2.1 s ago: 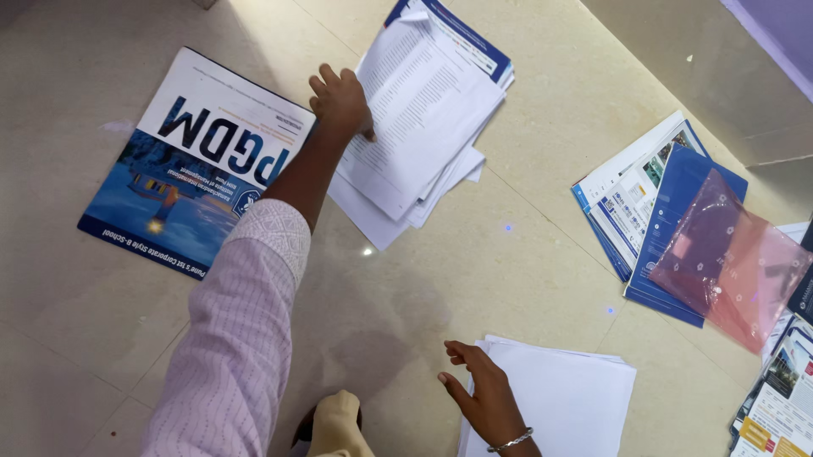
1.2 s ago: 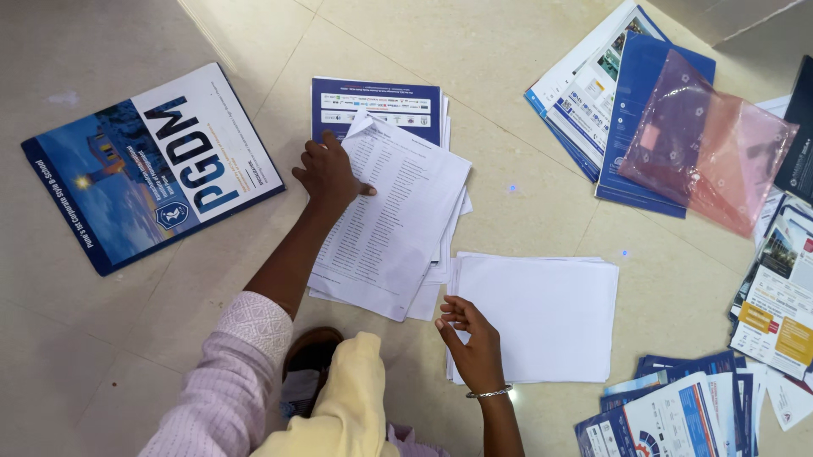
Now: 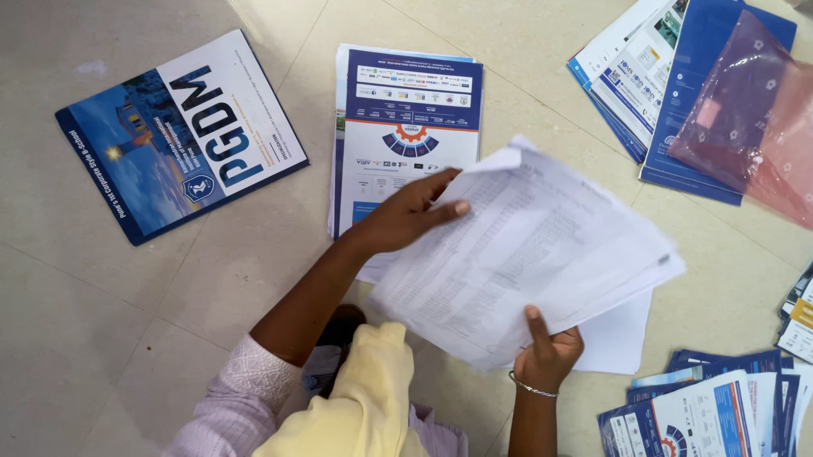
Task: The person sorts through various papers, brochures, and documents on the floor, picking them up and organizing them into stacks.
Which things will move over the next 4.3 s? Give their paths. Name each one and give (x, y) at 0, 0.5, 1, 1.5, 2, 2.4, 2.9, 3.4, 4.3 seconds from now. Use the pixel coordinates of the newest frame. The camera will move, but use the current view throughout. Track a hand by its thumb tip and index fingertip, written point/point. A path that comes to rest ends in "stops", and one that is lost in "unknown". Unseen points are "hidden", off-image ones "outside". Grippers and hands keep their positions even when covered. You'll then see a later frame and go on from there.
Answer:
white sheets with printed list: (523, 251) (580, 313) (566, 267) stops
blue and white flyer with gear diagram: (409, 140) (415, 146) (369, 133) (315, 127) (328, 169) (385, 205) hidden hidden hidden
Sparsh flyer with orange building: hidden hidden (450, 152) (419, 145) (512, 175) (533, 176) (421, 189) (577, 263) (661, 405)
white paper stack with blue stamp: hidden hidden hidden hidden (399, 95) (399, 95) (399, 95) (399, 95) (456, 110)
left hand: (466, 220)/(478, 186) (387, 185)/(336, 152) (319, 167)/(308, 160) (271, 168)/(256, 158) (283, 208)/(280, 194) (341, 212)/(348, 214) (354, 224)/(358, 203) (471, 260)/(486, 238) (356, 181)/(307, 142)
right hand: (530, 307)/(550, 290) (562, 353)/(580, 369) (527, 299)/(545, 290) (446, 225)/(463, 227) (612, 248)/(614, 247) (593, 294)/(604, 291) (455, 270)/(497, 250) (585, 332)/(589, 326) (443, 214)/(465, 191)

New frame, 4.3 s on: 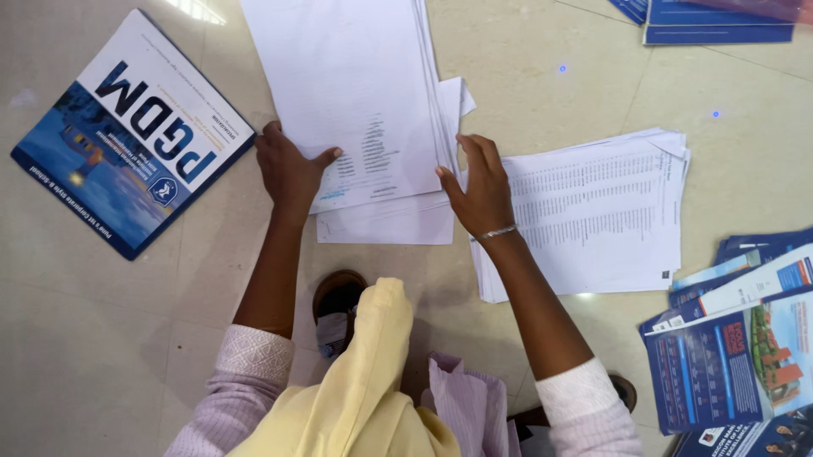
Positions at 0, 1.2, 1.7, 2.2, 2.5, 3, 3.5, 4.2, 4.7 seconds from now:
white paper stack with blue stamp: (349, 95) (640, 127) (727, 144) (616, 130) (431, 157) (392, 162) hidden hidden (470, 177)
folded blank white sheet: (394, 222) (384, 183) (394, 166) (374, 188) (333, 201) (309, 199) (344, 193) (413, 180) (442, 111)
left hand: (342, 155)/(276, 127) (354, 189)/(305, 171) (334, 162)/(271, 81) (340, 169)/(320, 147) (370, 143)/(348, 132) (340, 102)/(343, 121) (327, 158)/(321, 115) (320, 204)/(334, 191) (352, 173)/(342, 161)
right hand: (441, 172)/(460, 138) (655, 227)/(712, 201) (680, 247)/(725, 219) (604, 233)/(641, 202) (488, 237)/(499, 203) (443, 231)/(458, 201) (448, 212)/(477, 178) (477, 245)/(485, 203) (452, 228)/(450, 219)

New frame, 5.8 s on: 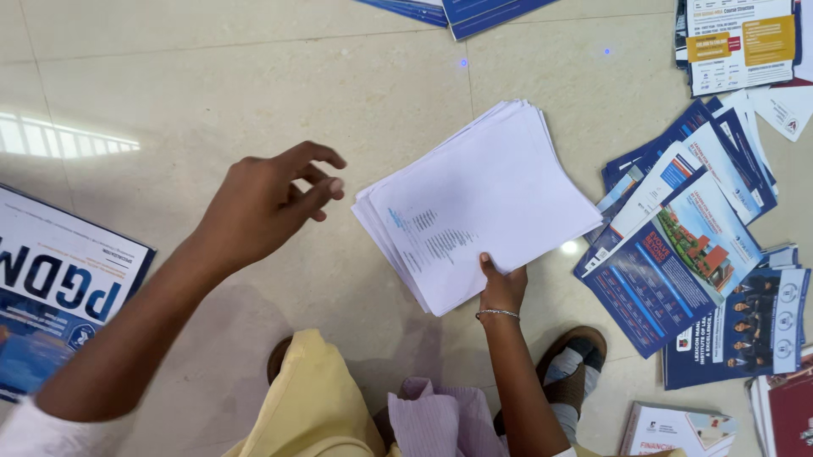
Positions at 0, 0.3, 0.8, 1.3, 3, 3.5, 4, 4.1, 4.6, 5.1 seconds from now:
white paper stack with blue stamp: (480, 206) (444, 202) (444, 200) (466, 197) (416, 169) (398, 170) (386, 161) (390, 163) (398, 160) (381, 173)
left hand: (338, 186)/(335, 166) (403, 182)/(392, 156) (430, 183)/(391, 150) (458, 196)/(466, 176) (370, 170)/(356, 160) (355, 171)/(340, 165) (346, 165)/(330, 158) (349, 165)/(333, 158) (353, 163)/(337, 156) (422, 193)/(435, 112)
right hand: (482, 254)/(504, 238) (458, 260)/(493, 264) (455, 254)/(487, 253) (490, 246)/(499, 232) outside unknown

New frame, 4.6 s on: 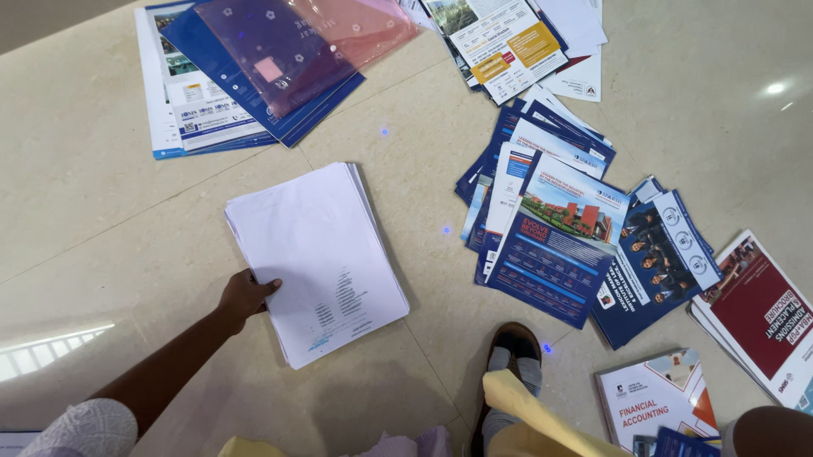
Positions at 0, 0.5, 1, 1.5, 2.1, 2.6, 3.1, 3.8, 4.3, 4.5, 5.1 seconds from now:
white paper stack with blue stamp: (318, 263) (294, 276) stops
brochure bundle with white and yellow cover: (498, 42) (498, 42) (498, 42) (474, 27) (411, 39) (369, 254) (390, 236) (425, 315) (452, 309) (503, 267) (564, 218)
left hand: (278, 283)/(266, 283) (335, 284)/(314, 217) (327, 338)/(327, 243) (324, 341)/(325, 248) (346, 336)/(329, 257) (371, 283)/(359, 269) (369, 279)/(365, 268) (363, 306)/(364, 277) (390, 293)/(387, 287) (441, 290)/(431, 272) (482, 261)/(478, 246)
right hand: (706, 198)/(744, 187) (563, 78)/(576, 73) (454, 115)/(483, 83) (470, 99)/(477, 92) (465, 142)/(464, 132) (411, 307)/(413, 277) (468, 258)/(470, 246) (449, 269)/(440, 260) (475, 294)/(466, 291) (507, 303)/(513, 289) (568, 271)/(606, 271)

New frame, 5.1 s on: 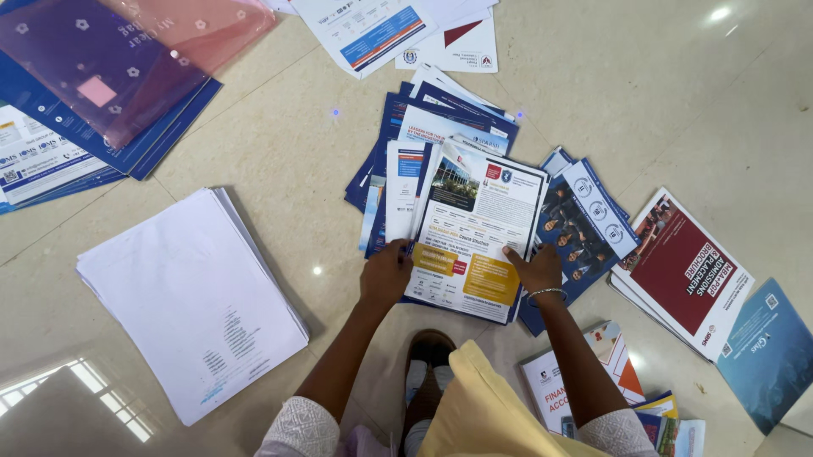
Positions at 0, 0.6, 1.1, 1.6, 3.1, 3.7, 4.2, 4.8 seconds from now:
brochure bundle with white and yellow cover: (474, 231) (413, 189) (424, 208) (414, 236) (451, 201) (415, 229) (436, 227) (432, 257)
pile of blue flyers: (426, 140) (443, 123) (433, 115) (418, 130) (391, 326) (409, 324) (366, 290) (327, 291)
left hand: (406, 258)/(402, 240) (382, 172)/(352, 154) (392, 187)/(355, 172) (382, 220)/(369, 210) (370, 266)/(373, 247) (364, 271)/(360, 264) (375, 275)/(370, 262) (352, 289)/(345, 272)
right hand: (503, 250)/(541, 247) (454, 213)/(487, 203) (452, 195)/(461, 194) (446, 221)/(451, 208) (509, 197)/(506, 187) (446, 279)/(451, 262) (425, 287)/(452, 266) (492, 237)/(501, 223)

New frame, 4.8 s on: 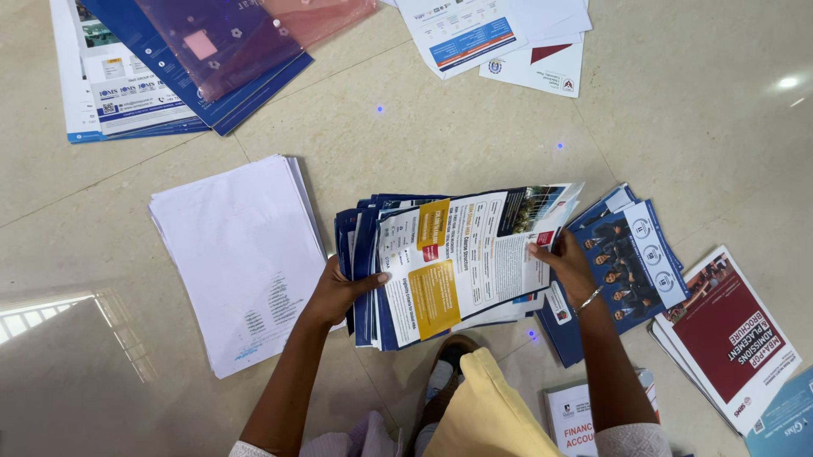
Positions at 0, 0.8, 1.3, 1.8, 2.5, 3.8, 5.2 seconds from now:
brochure bundle with white and yellow cover: (467, 260) (449, 273) (465, 251) (444, 269) (448, 254) (435, 246) (426, 250)
pile of blue flyers: (362, 277) (361, 277) (356, 254) hidden hidden hidden hidden
left hand: (386, 278)/(381, 261) (384, 263)/(373, 256) (389, 266)/(374, 239) (381, 272)/(377, 253) (382, 269)/(385, 252) (356, 254)/(346, 244) (391, 265)/(370, 216)
right hand: (531, 251)/(540, 238) (505, 299)/(508, 286) (522, 292)/(530, 282) (501, 282)/(501, 266) (504, 277)/(509, 261) (536, 261)/(559, 240) (465, 256)/(468, 250)

